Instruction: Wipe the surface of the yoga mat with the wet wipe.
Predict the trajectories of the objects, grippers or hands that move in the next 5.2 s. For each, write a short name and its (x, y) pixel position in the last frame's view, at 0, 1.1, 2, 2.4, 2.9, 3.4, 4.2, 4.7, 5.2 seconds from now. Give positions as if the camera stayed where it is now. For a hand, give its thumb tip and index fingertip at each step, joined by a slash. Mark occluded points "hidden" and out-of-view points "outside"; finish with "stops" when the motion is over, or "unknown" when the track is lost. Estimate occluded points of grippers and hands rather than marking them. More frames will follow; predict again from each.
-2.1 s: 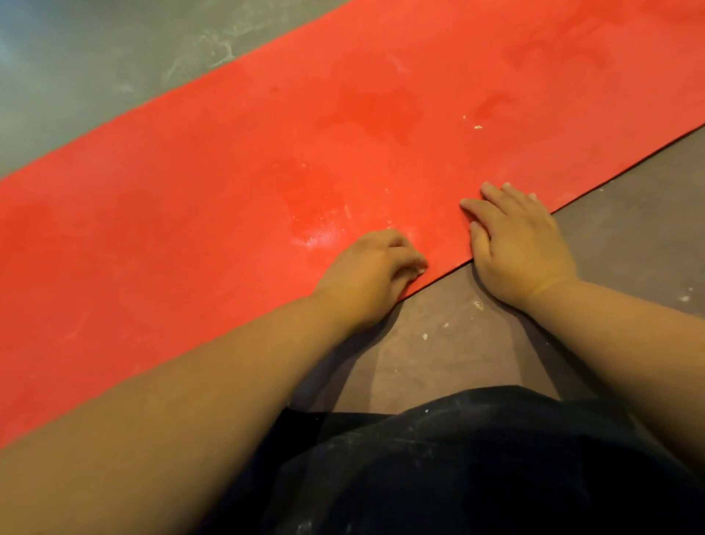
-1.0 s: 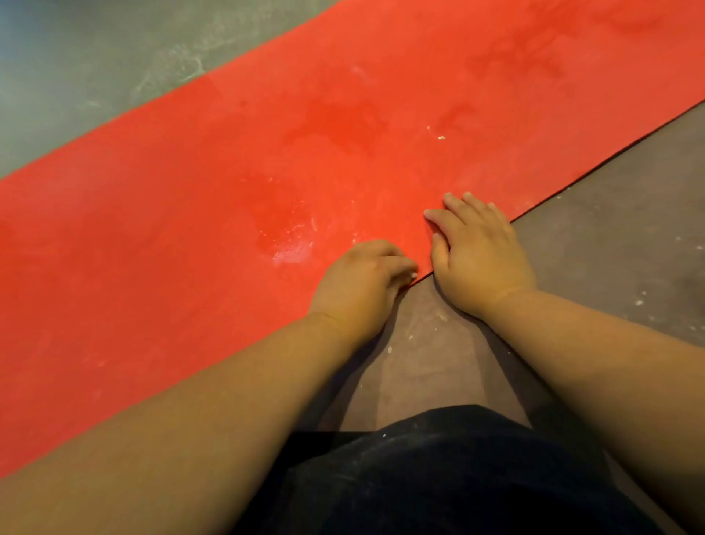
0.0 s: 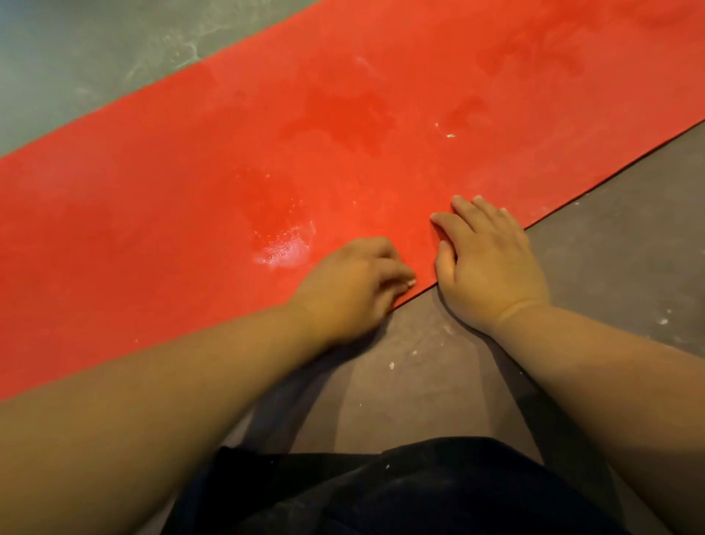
crumpled white wet wipe: (409, 282) (282, 210) (282, 235) (324, 270) (305, 242) (325, 168) (216, 236) (212, 221) (230, 193)
left hand: (406, 291)/(410, 287) (283, 206)/(280, 204) (277, 232)/(282, 231) (319, 271)/(323, 250) (210, 257)/(196, 224) (208, 256)/(189, 220) (193, 247)/(184, 221) (186, 235)/(183, 208) (183, 229)/(182, 209)
right hand: (445, 244)/(436, 216) (443, 242)/(433, 211) (438, 244)/(436, 215) (367, 229)/(369, 219) (289, 251)/(294, 239) (323, 166)/(323, 167) (214, 227)/(212, 231) (212, 212)/(211, 215) (235, 187)/(233, 191)

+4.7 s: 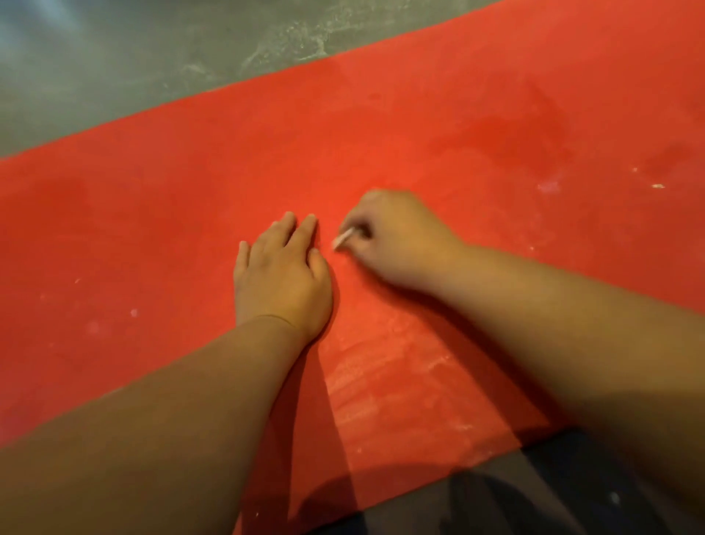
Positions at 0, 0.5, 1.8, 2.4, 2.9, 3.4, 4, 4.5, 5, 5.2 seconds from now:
crumpled white wet wipe: (345, 237) (367, 208) (351, 272) (470, 314) (498, 301) (424, 347) (356, 262) (375, 195) (449, 142) (337, 205)
left hand: (311, 248)/(307, 215) (311, 241)/(305, 215) (308, 241)/(303, 217) (355, 307)/(339, 258) (373, 366)/(358, 283) (324, 407)/(340, 306) (301, 222)/(303, 178) (308, 202)/(296, 161) (306, 201)/(300, 165) (306, 201)/(299, 167)
right hand: (350, 228)/(342, 230) (377, 202)/(368, 205) (351, 266)/(336, 267) (479, 314)/(466, 311) (496, 312)/(498, 302) (423, 350)/(422, 332) (363, 257)/(358, 256) (378, 179)/(379, 175) (446, 137)/(449, 133) (335, 201)/(335, 201)

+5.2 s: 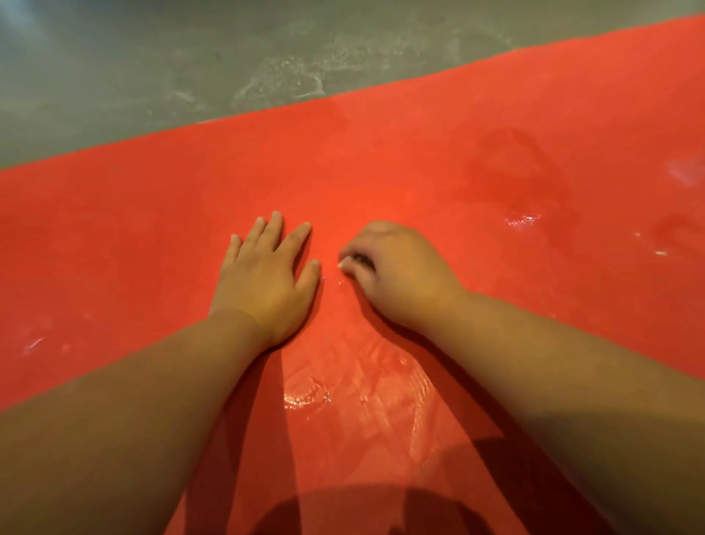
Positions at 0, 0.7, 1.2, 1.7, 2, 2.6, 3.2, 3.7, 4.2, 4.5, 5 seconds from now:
crumpled white wet wipe: (348, 261) (447, 189) (426, 190) (381, 206) (430, 176) (394, 143) (332, 160) (351, 137) (390, 101) (318, 118) (333, 100)
left hand: (314, 256)/(305, 216) (309, 261)/(305, 222) (311, 261)/(306, 222) (311, 260)/(306, 224) (313, 260)/(306, 224) (274, 144)/(272, 130) (290, 135)/(285, 112) (293, 133)/(286, 118) stops
right hand: (347, 258)/(345, 256) (454, 183)/(450, 178) (419, 183)/(434, 187) (375, 200)/(390, 198) (427, 174)/(441, 169) (394, 135)/(408, 144) (330, 159)/(346, 171) (355, 138)/(366, 146) (390, 101)/(399, 110) (320, 117)/(325, 123) (341, 97)/(344, 107)

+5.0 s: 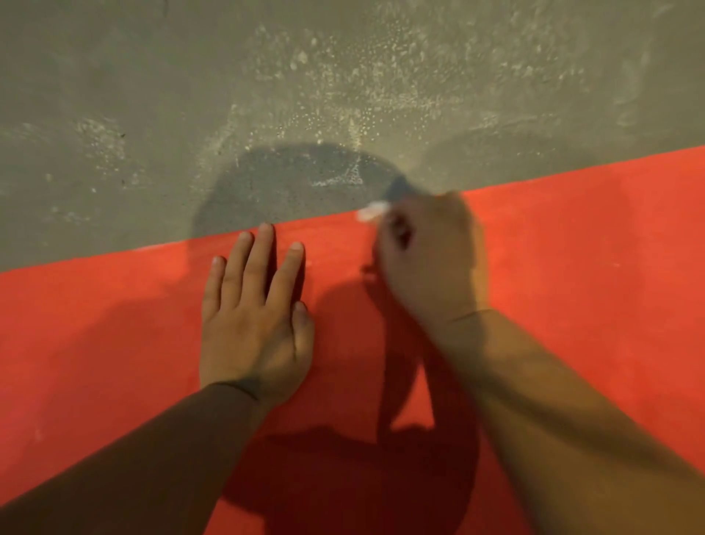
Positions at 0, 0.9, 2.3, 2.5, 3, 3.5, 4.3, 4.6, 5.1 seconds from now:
crumpled white wet wipe: (376, 211) (420, 191) (537, 279) (411, 414) (478, 437) (481, 414) (447, 518) (592, 402) (583, 439)
left hand: (297, 303)/(288, 243) (298, 305)/(289, 244) (368, 394)/(328, 312) (405, 521)/(369, 382) (392, 521)/(371, 373) (381, 498)/(370, 365) outside/(376, 471) outside/(378, 482) outside/(383, 483)
right hand: (391, 216)/(393, 222) (422, 189)/(433, 211) (550, 289)/(537, 278) (416, 422)/(418, 419) (502, 443)/(490, 439) (503, 428)/(481, 419) (468, 528)/(447, 519) (614, 420)/(598, 399) (601, 454)/(583, 439)

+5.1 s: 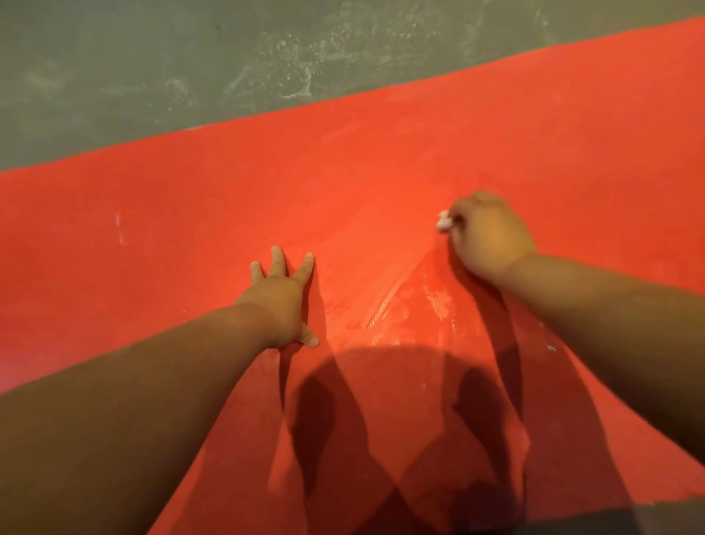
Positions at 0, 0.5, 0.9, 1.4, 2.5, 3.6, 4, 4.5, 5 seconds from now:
crumpled white wet wipe: (445, 222) (432, 254) (374, 344) (390, 322) (379, 311) (432, 350) (447, 372) (471, 391) (471, 388)
left hand: (315, 345)/(310, 250) (314, 344)/(310, 249) (316, 342)/(310, 250) (395, 320)/(387, 308) (378, 308)/(383, 301) (432, 343)/(425, 337) (446, 366)/(448, 357) (464, 391)/(468, 392) (469, 389)/(466, 387)
right hand: (457, 227)/(448, 225) (447, 260)/(435, 258) (388, 355)/(383, 353) (489, 370)/(484, 311) (521, 437)/(513, 370) (577, 464)/(575, 385) (582, 430)/(589, 366) (563, 407)/(569, 347) (569, 409)/(576, 348)

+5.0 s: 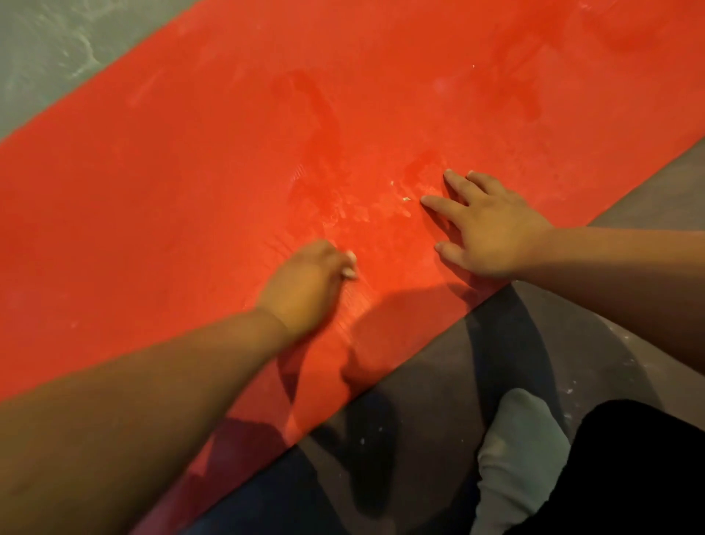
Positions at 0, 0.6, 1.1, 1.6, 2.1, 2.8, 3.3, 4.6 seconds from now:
crumpled white wet wipe: (349, 264) (309, 205) (292, 180) (389, 256) (391, 252) (366, 105) (355, 85) (282, 220)
left hand: (343, 264)/(349, 266) (301, 204)/(305, 196) (282, 184)/(294, 181) (398, 265)/(382, 236) (298, 276)/(274, 181) (293, 279)/(275, 174) (294, 280)/(256, 177) (287, 275)/(251, 176)
right hand: (434, 242)/(423, 190) (448, 252)/(435, 201) (441, 239)/(432, 188) (437, 223)/(431, 191) (394, 245)/(386, 253) (375, 97)/(365, 101) (355, 82)/(358, 84) (286, 213)/(280, 217)

